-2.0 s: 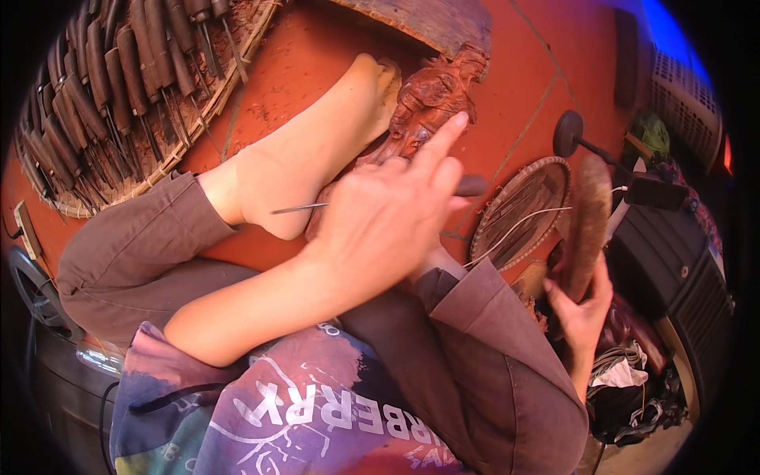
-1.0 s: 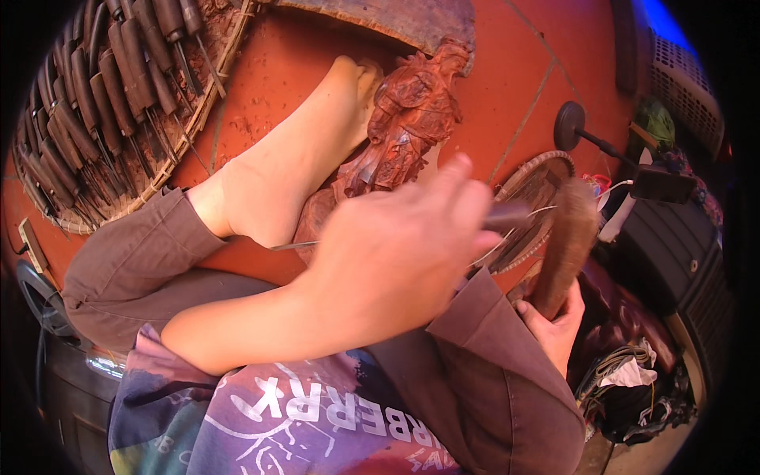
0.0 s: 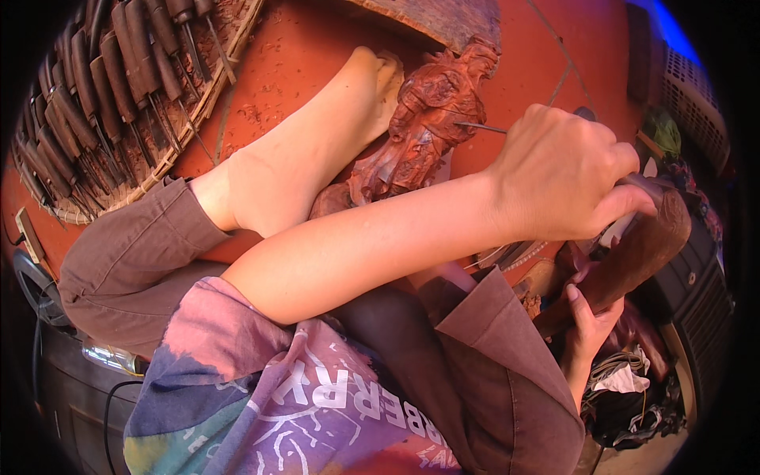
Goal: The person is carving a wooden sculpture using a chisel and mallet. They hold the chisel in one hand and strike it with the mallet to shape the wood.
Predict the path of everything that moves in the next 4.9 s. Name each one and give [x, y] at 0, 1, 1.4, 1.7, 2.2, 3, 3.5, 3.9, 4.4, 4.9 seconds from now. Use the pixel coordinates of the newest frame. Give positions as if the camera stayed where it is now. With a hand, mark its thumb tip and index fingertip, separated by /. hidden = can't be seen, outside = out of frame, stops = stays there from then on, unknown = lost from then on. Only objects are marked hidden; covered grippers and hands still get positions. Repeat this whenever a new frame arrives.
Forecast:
thin chisel with dark wooden handle: [635, 184] [629, 245] [637, 231] [636, 219] [634, 215] [640, 184] [647, 161] [652, 129] [664, 236] [610, 259]
wooden club mallet: [627, 261] [625, 276] [629, 282] [626, 277] [625, 274] [645, 254] [681, 234] [696, 210] [690, 256] [665, 260]
left hand: [631, 205]/[613, 172] [616, 267]/[598, 230] [621, 256]/[611, 217] [625, 245]/[612, 204] [623, 239]/[612, 201] [647, 219]/[631, 173] [665, 201]/[646, 152] [676, 179]/[648, 119] [653, 264]/[636, 207] [597, 285]/[590, 239]
right hand: [569, 287]/[604, 252] [557, 290]/[578, 269] [558, 297]/[584, 264] [555, 297]/[582, 263] [552, 295]/[583, 263] [582, 277]/[609, 251] [627, 268]/[654, 247] [650, 260]/[677, 236] [629, 280]/[659, 258] [601, 290]/[633, 265]

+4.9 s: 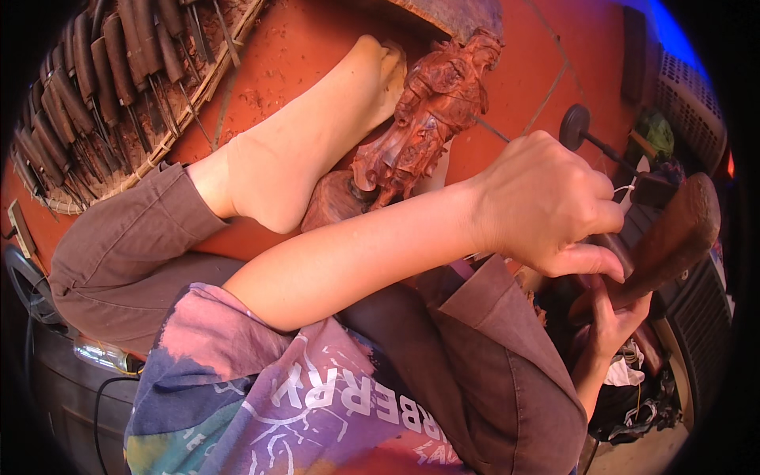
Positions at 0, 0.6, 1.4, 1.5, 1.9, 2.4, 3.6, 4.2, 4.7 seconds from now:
thin chisel with dark wooden handle: [609, 245] [601, 233] [636, 181] [638, 155] [629, 244] [456, 197] [627, 221] [617, 225] [621, 204]
wooden club mallet: [660, 249] [655, 252] [671, 250] [676, 225] [678, 240] [638, 236] [662, 276] [661, 279] [658, 268]
left hand: [598, 271]/[589, 226] [597, 259]/[587, 219] [644, 218]/[625, 168] [661, 207]/[633, 155] [622, 269]/[591, 228] [452, 218]/[415, 195] [625, 259]/[595, 206] [620, 267]/[588, 212] [634, 255]/[606, 200]
right hand: [598, 279]/[628, 254] [590, 276]/[617, 258] [614, 259]/[638, 244] [627, 250]/[650, 235] [612, 268]/[639, 247] [588, 268]/[610, 251] [594, 275]/[615, 260] [588, 277]/[645, 244] [601, 268]/[628, 252]

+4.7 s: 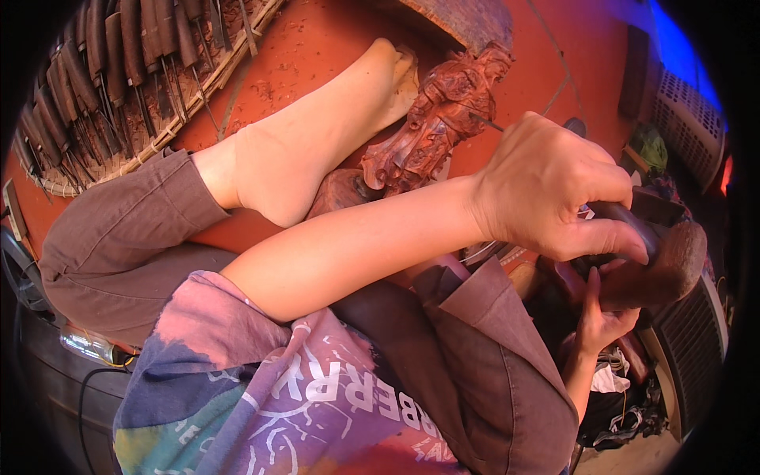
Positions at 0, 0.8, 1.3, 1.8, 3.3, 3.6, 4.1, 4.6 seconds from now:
thin chisel with dark wooden handle: [615, 214] [620, 94] [548, 229] [499, 219] [622, 207] [620, 206] [617, 193] [628, 155]
wooden club mallet: [647, 277] [698, 186] [633, 242] [578, 255] [632, 271] [638, 265] [638, 241] [665, 227]
left hand: [626, 261]/[602, 210] [685, 133]/[623, 95] [535, 249]/[506, 212] [493, 232]/[460, 203] [625, 239]/[601, 200] [625, 239]/[600, 199] [626, 224]/[615, 182] [649, 183]/[631, 148]
right hand: [591, 275]/[618, 261] [660, 234]/[688, 210] [578, 285]/[599, 264] [527, 304]/[548, 274] [574, 281]/[605, 262] [580, 272]/[611, 257] [596, 259]/[620, 246] [620, 250]/[655, 217]

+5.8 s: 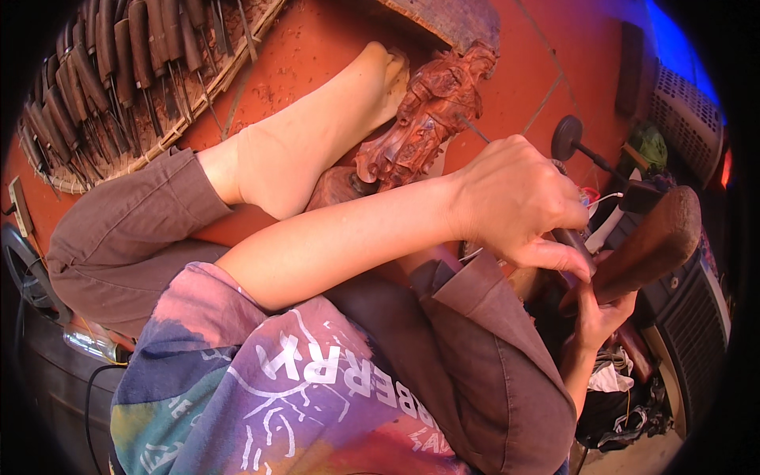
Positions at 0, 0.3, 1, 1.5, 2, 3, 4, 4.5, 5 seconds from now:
thin chisel with dark wooden handle: [568, 239] [567, 239] [565, 233] [565, 237] [578, 217] [591, 231] [594, 208] [598, 184] [577, 241]
wooden club mallet: [644, 252] [642, 254] [638, 273] [625, 303] [629, 279] [650, 272] [640, 292] [650, 254] [643, 260]
left hand: [569, 275]/[545, 222] [568, 275]/[545, 222] [569, 263]/[544, 218] [566, 275]/[549, 226] [595, 269]/[566, 214] [597, 274]/[574, 218] [610, 256]/[576, 209] [621, 223]/[587, 181] [568, 257]/[544, 217]
right hand: [583, 281]/[609, 254] [581, 282]/[609, 256] [575, 270]/[604, 251] [568, 278]/[597, 263] [578, 265]/[603, 251] [588, 265]/[611, 252] [580, 274]/[608, 254] [591, 253]/[620, 235] [574, 269]/[599, 253]

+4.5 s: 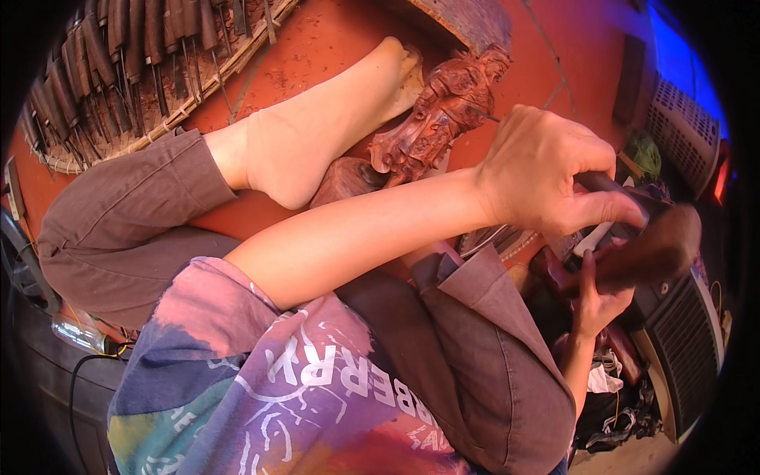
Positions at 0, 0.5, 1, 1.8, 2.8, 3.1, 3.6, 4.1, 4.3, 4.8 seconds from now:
thin chisel with dark wooden handle: [600, 184] [578, 237] [471, 178] [516, 240] [613, 182] [611, 176] [616, 147] [616, 87] [612, 71] [637, 121]
wooden club mallet: [644, 255] [637, 260] [519, 261] [569, 276] [631, 249] [634, 248] [648, 221] [672, 185] [682, 176] [683, 185]
left hand: [620, 221]/[589, 181] [570, 252]/[548, 213] [467, 198]/[435, 169] [509, 245]/[490, 215] [615, 209]/[589, 172] [617, 205]/[592, 169] [634, 177]/[611, 150] [659, 130]/[606, 88] [656, 103]/[609, 69] [651, 162]/[612, 122]
right hand: [587, 253]/[615, 236] [570, 267]/[595, 253] [503, 291]/[526, 257] [519, 290]/[544, 264] [568, 264]/[594, 242] [574, 262]/[601, 240] [607, 249]/[633, 233] [638, 234]/[669, 208] [651, 223]/[680, 192] [644, 230]/[673, 202]

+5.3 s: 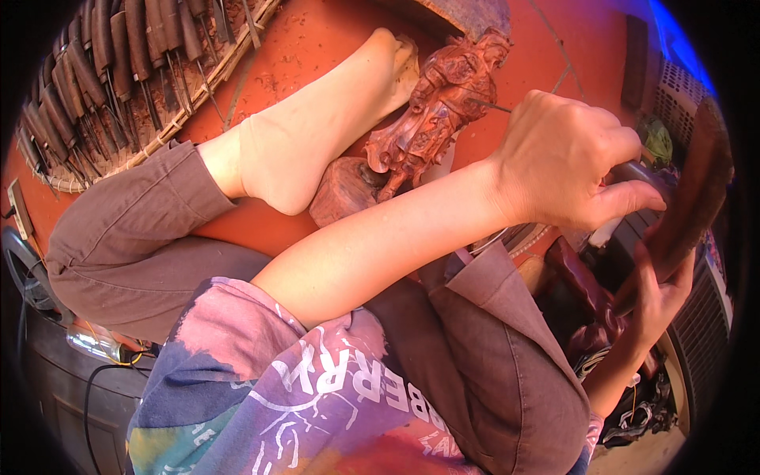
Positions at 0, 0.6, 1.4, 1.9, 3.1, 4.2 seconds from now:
thin chisel with dark wooden handle: [632, 172] [626, 102] outside [664, 149] [554, 228] [623, 180]
wooden club mallet: [686, 208] [693, 222] hidden hidden [597, 244] [642, 236]
left hand: [645, 212]/[606, 166] [680, 149]/[624, 110] outside [648, 176]/[631, 126] [533, 240]/[530, 208] [623, 207]/[596, 169]

